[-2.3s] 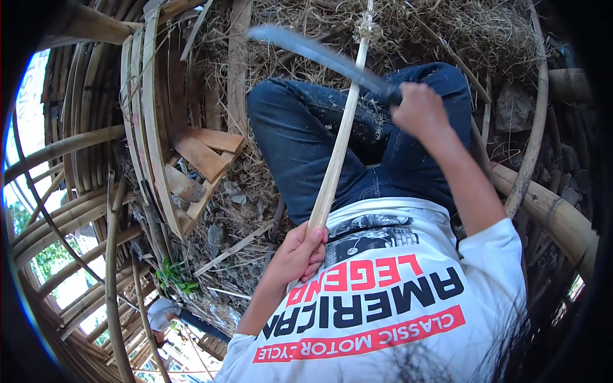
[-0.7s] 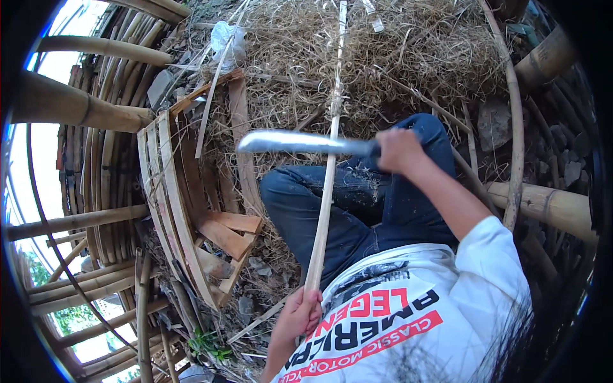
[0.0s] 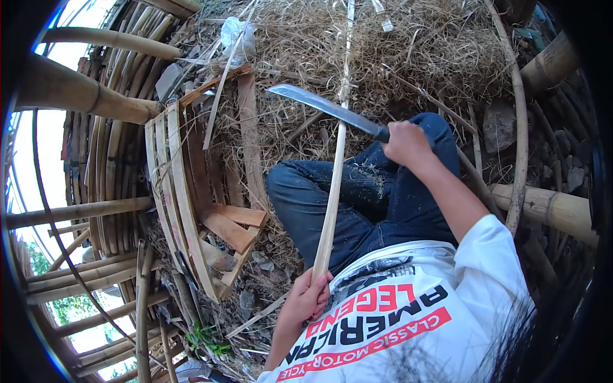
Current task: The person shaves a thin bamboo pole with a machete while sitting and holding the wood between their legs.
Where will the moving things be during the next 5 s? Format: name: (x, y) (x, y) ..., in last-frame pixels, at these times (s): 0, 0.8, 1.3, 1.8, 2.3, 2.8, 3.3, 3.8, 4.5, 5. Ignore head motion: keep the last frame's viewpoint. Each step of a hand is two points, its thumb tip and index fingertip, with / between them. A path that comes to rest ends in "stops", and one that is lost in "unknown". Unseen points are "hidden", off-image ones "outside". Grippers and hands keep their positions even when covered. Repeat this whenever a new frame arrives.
machete with dark handle: (343, 114) (326, 220) (331, 202) (329, 198) (324, 259) (329, 207) (348, 172) (322, 228) (336, 159) (332, 170)
thin pale bamboo strip: (342, 129) (338, 137) (337, 134) (346, 137) (357, 151) (356, 153) (362, 154) (352, 159) (356, 149) (343, 146)
left hand: (324, 271)/(329, 276) (329, 271)/(317, 270) (329, 273)/(317, 270) (342, 274)/(329, 257) (362, 281)/(357, 268) (360, 276)/(351, 270) (361, 279)/(351, 271) (354, 282)/(342, 276) (355, 271)/(344, 265) (341, 280)/(332, 269)
right hand: (387, 140)/(393, 134) (372, 230)/(384, 215) (383, 215)/(388, 206) (386, 218)/(393, 210) (389, 251)/(394, 239) (390, 231)/(398, 225) (407, 193)/(412, 187) (384, 221)/(386, 212) (395, 175)/(400, 167) (388, 175)/(392, 167)

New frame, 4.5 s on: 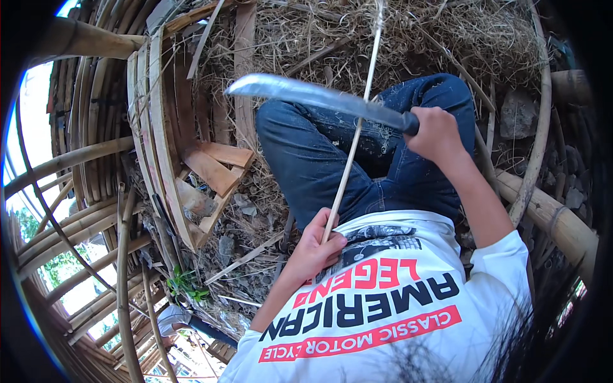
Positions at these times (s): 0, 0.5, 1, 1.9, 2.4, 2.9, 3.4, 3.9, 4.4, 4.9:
machete with dark handle: (340, 101) (334, 112) (306, 134) (300, 160) (362, 57) (328, 127) (383, 61) (322, 132) (346, 61) (345, 74)
thin pale bamboo strip: (367, 93) (352, 87) (356, 68) (358, 41) (366, 53) (348, 65) (340, 72) (353, 65) (362, 52) (362, 43)
left hand: (348, 233)/(335, 223) (331, 241)/(321, 226) (333, 237)/(323, 221) (318, 214)/(319, 209) (339, 223)/(336, 208) (329, 219)/(333, 206) (328, 221)/(337, 207) (339, 213)/(338, 211) (329, 216)/(334, 215) (322, 213)/(323, 211)
right hand: (406, 132)/(412, 124) (396, 130)/(403, 121) (368, 166)/(378, 155) (368, 191)/(374, 180) (409, 97)/(417, 91) (388, 142)/(394, 132) (416, 122)/(430, 115) (386, 164)/(389, 152) (396, 117)/(400, 111) (403, 122)/(401, 113)

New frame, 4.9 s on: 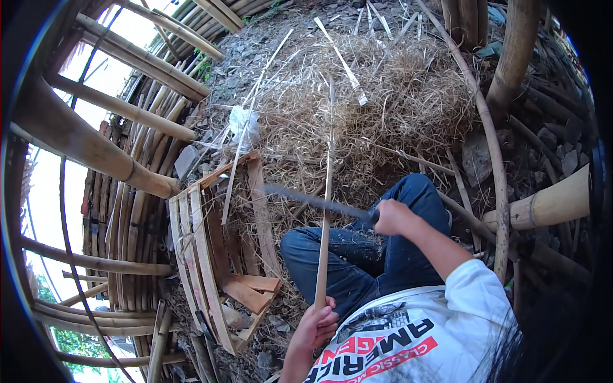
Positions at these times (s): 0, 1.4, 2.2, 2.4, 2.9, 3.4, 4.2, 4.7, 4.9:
machete with dark handle: (330, 206) (330, 220) (347, 254) (340, 234) (339, 255) (329, 244) (329, 260) (327, 246) (341, 250)
thin pale bamboo strip: (329, 184) (336, 187) (332, 187) (334, 185) (330, 197) (329, 202) (333, 196) (329, 198) (327, 195)
left hand: (329, 303)/(331, 303) (350, 304)/(342, 299) (346, 307)/(336, 303) (344, 307)/(334, 304) (340, 310)/(327, 305) (345, 304)/(332, 300) (349, 297)/(334, 289) (339, 296)/(323, 290) (336, 301)/(320, 295)
right hand: (381, 224)/(380, 219) (370, 244)/(376, 238) (374, 271)/(392, 261) (377, 253)/(394, 250) (367, 269)/(383, 260) (369, 258)/(386, 252) (369, 278)/(382, 272) (374, 267)/(381, 264) (379, 254)/(383, 251)

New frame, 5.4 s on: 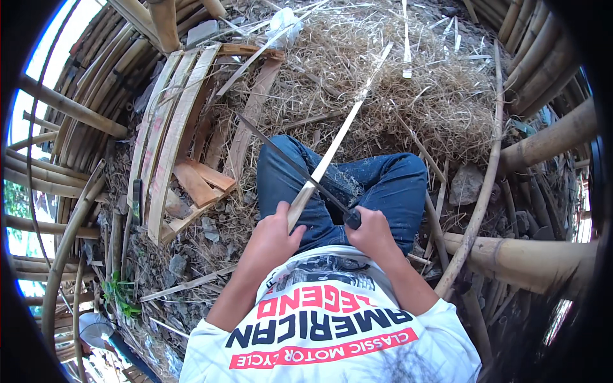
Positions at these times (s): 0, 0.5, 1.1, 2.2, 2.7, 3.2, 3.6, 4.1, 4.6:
machete with dark handle: (308, 178) (340, 158) (331, 159) (310, 161) (321, 158) (342, 134) (332, 139) (301, 165) (309, 160)
thin pale bamboo strip: (345, 127) (339, 152) (345, 127) (340, 121) (341, 119) (344, 118) (345, 118) (339, 120) (339, 119)
left hand: (303, 226)/(288, 211) (295, 248)/(282, 234) (303, 220)/(289, 211) (298, 210)/(287, 199) (290, 197)/(287, 200) (288, 197)/(288, 197) (289, 199)/(287, 196) (283, 196)/(282, 196) (287, 194)/(284, 194)
right hand: (349, 220)/(352, 218) (363, 210)/(369, 208) (366, 208)/(371, 206) (353, 206)/(354, 198) (348, 210)/(356, 206) (355, 172)/(365, 186) (352, 172)/(368, 182) (342, 202)/(350, 201) (346, 209)/(349, 205)

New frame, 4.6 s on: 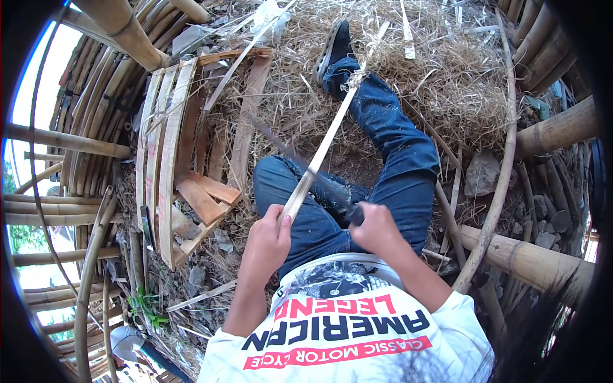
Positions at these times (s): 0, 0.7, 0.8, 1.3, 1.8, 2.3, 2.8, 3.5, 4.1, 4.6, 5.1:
machete with dark handle: (309, 170) (339, 149) (346, 147) (366, 167) (360, 150) (353, 144) (333, 156) (336, 163) (321, 186) (323, 170) (331, 161)
thin pale bamboo strip: (335, 124) (342, 125) (346, 126) (357, 163) (357, 166) (347, 168) (331, 132) (331, 137) (333, 134) (331, 127) (331, 127)
left hand: (286, 215)/(285, 213) (298, 227)/(296, 217) (302, 235)/(304, 223) (326, 278)/(319, 238) outside (311, 250)/(291, 208) (309, 234)/(301, 217) (305, 234)/(303, 213) (299, 242)/(295, 219) (292, 236)/(288, 214) (287, 236)/(286, 217)
right hand: (353, 219)/(356, 214) (366, 202)/(374, 195) (358, 210)/(364, 207) (344, 213)/(346, 213) (343, 219)/(350, 219) (333, 215)/(340, 215) (358, 210)/(369, 207) (359, 217)/(377, 224) (358, 227)/(378, 226) (358, 211)/(377, 211) (362, 199)/(384, 204)

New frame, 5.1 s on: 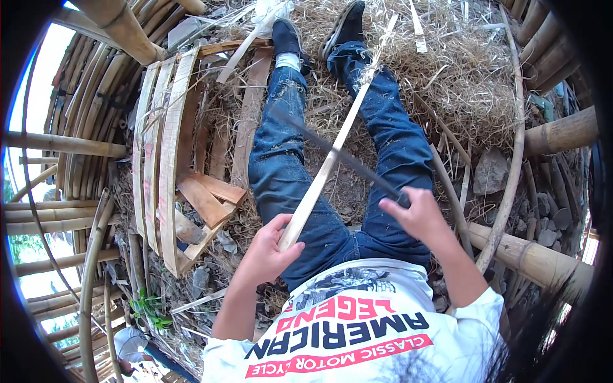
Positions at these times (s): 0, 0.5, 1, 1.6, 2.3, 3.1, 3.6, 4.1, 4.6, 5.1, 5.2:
machete with dark handle: (347, 160) (335, 182) (331, 184) (349, 163) (331, 181) (370, 99) (362, 126) (364, 114) (369, 130) (327, 167) (342, 143)
left hand: (302, 242)/(299, 220) (307, 245)/(303, 221) (318, 241)/(313, 216) (321, 239)/(316, 215) (326, 239)/(315, 215) (315, 250)/(309, 222) (309, 243)/(307, 218) (311, 242)/(309, 216) (323, 244)/(316, 215) (324, 245)/(312, 217) (320, 246)/(309, 218)
right hand: (380, 201)/(400, 205) (371, 216)/(393, 214) (365, 228)/(388, 225) (376, 214)/(397, 222) (374, 224)/(395, 222) (393, 143)/(414, 144) (394, 181)/(408, 173) (404, 164)/(413, 160) (421, 167)/(425, 159) (391, 191)/(396, 182) (400, 169)/(403, 161)

